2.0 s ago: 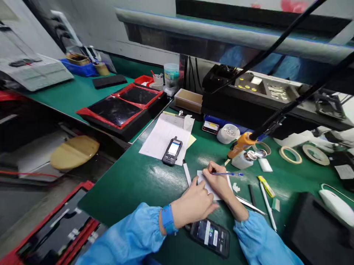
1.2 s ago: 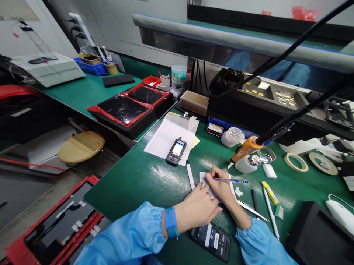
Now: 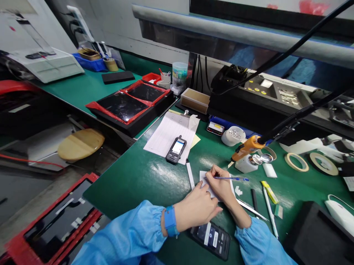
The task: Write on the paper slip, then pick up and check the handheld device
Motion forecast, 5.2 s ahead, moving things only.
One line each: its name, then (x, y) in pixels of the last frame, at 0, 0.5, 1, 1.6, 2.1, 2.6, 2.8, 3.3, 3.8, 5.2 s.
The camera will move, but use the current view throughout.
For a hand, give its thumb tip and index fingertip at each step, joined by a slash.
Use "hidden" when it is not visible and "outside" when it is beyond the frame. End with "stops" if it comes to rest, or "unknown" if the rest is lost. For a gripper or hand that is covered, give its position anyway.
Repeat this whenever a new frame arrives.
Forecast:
left hand: (221, 210)/(208, 202) (221, 211)/(209, 203) (221, 211)/(208, 203) (221, 211)/(208, 203) (221, 211)/(208, 203) (221, 211)/(208, 202) (221, 211)/(208, 202) (221, 211)/(209, 201) (221, 211)/(209, 201) (217, 204)/(207, 200)

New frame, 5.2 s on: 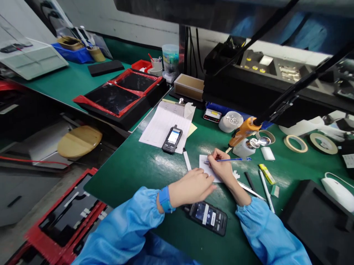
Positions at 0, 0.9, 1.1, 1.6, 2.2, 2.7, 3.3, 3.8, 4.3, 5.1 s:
left hand: (215, 189)/(206, 186) (204, 177)/(199, 176) (203, 176)/(198, 177) (198, 177)/(197, 178) (196, 178)/(196, 179) (196, 178)/(197, 179) (196, 178)/(196, 179) (196, 177)/(197, 179) (198, 178)/(197, 178) (200, 177)/(199, 176)

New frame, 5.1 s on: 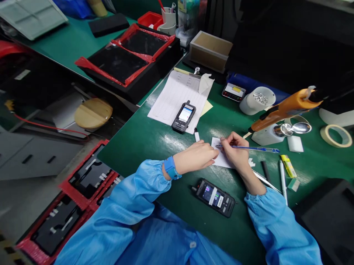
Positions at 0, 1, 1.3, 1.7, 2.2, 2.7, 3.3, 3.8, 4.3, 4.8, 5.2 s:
right hand: (220, 138)/(227, 146) (221, 142)/(228, 150) (219, 142)/(227, 149) (219, 143)/(227, 150) (218, 144)/(227, 150) (219, 144)/(228, 150) (222, 144)/(230, 151) stops

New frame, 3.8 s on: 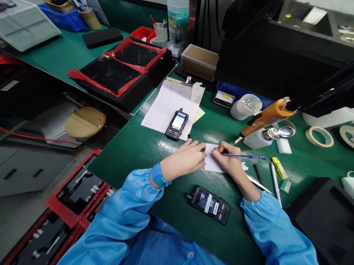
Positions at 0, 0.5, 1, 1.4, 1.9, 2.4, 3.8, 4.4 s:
blue ballpoint pen: (240, 156) (240, 156) (241, 156) (242, 155) (246, 158) (250, 159) (244, 151) (244, 151)
right hand: (214, 150)/(223, 156) (215, 149)/(223, 156) (214, 150)/(222, 156) (215, 150)/(224, 156) (217, 151)/(225, 158) (222, 151)/(230, 158) (219, 144)/(225, 151) (219, 145)/(226, 152)

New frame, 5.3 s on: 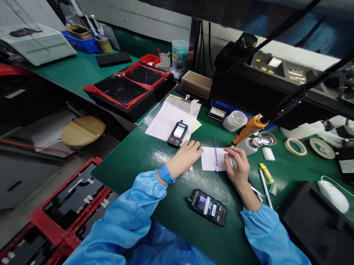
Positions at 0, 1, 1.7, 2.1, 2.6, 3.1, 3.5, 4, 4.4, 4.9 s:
black handheld device with white label strip: (209, 207) (231, 172) (220, 171) (220, 170) (216, 166) stops
left hand: (190, 151)/(196, 153) (222, 165)/(231, 176) (215, 157)/(224, 167) (215, 157)/(224, 166) (209, 156)/(224, 167) (209, 156)/(225, 166) (210, 156)/(223, 166) (213, 154)/(224, 164) (212, 155)/(226, 160) (210, 155)/(225, 161)
right hand: (227, 155)/(221, 149) (219, 173)/(240, 166) (215, 178)/(230, 165) (214, 177)/(228, 164) (215, 178)/(227, 162) (216, 178)/(225, 162) (215, 177)/(225, 162) (215, 178)/(226, 161) stops

